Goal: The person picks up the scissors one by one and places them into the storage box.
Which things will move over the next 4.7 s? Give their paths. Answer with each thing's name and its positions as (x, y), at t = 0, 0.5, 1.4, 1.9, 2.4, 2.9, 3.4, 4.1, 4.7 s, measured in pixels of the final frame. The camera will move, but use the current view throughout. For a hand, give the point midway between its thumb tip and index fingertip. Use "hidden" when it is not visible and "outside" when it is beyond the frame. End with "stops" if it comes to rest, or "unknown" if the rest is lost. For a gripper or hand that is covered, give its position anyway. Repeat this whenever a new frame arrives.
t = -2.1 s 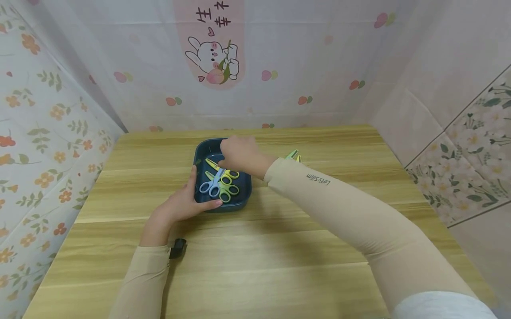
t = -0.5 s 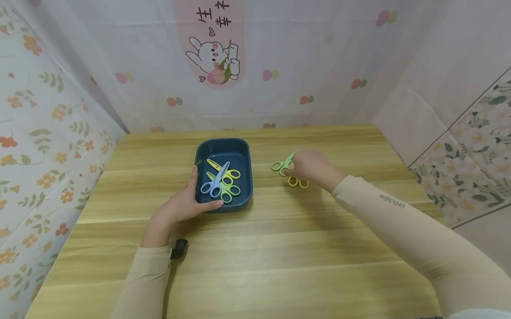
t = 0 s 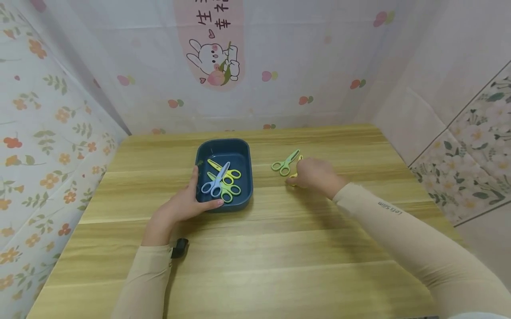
yellow scissors: (297, 173) (296, 173) hidden hidden hidden (275, 150) (264, 147) hidden hidden
right hand: (299, 183) (297, 184) (301, 179) (299, 172) (292, 167) (282, 161) (271, 158) (254, 156) (236, 157)

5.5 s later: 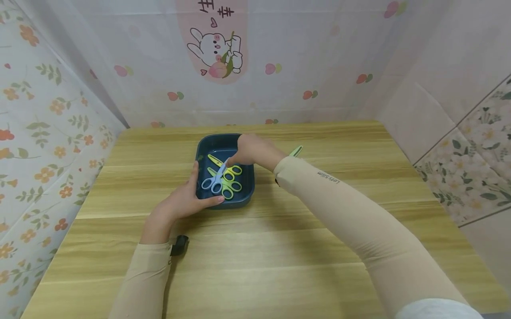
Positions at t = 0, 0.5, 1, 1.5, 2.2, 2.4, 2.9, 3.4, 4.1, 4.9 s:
light green scissors: (293, 153) (293, 153) (293, 153) (293, 153) (293, 153) (287, 158) (297, 159) (303, 162) (306, 161) (312, 169)
right hand: (236, 164) (231, 166) (229, 156) (249, 144) (283, 162) (285, 168) (292, 176) (307, 171) (309, 177) (305, 176)

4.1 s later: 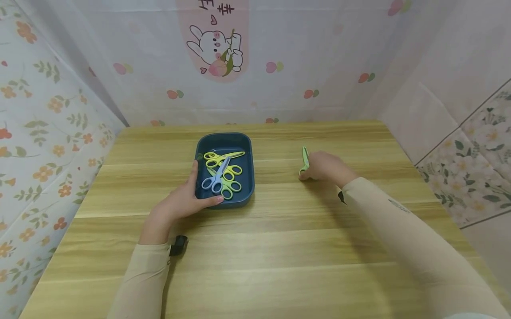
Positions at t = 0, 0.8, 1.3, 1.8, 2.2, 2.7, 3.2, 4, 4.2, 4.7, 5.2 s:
light green scissors: (306, 164) (309, 170) (308, 171) (308, 170) (308, 170) (309, 171) (306, 162) (238, 153) (237, 169) (238, 173) (239, 176)
right hand: (310, 177) (305, 176) (305, 176) (305, 176) (305, 176) (305, 175) (306, 172) (237, 163) (232, 171) (238, 178) (243, 167)

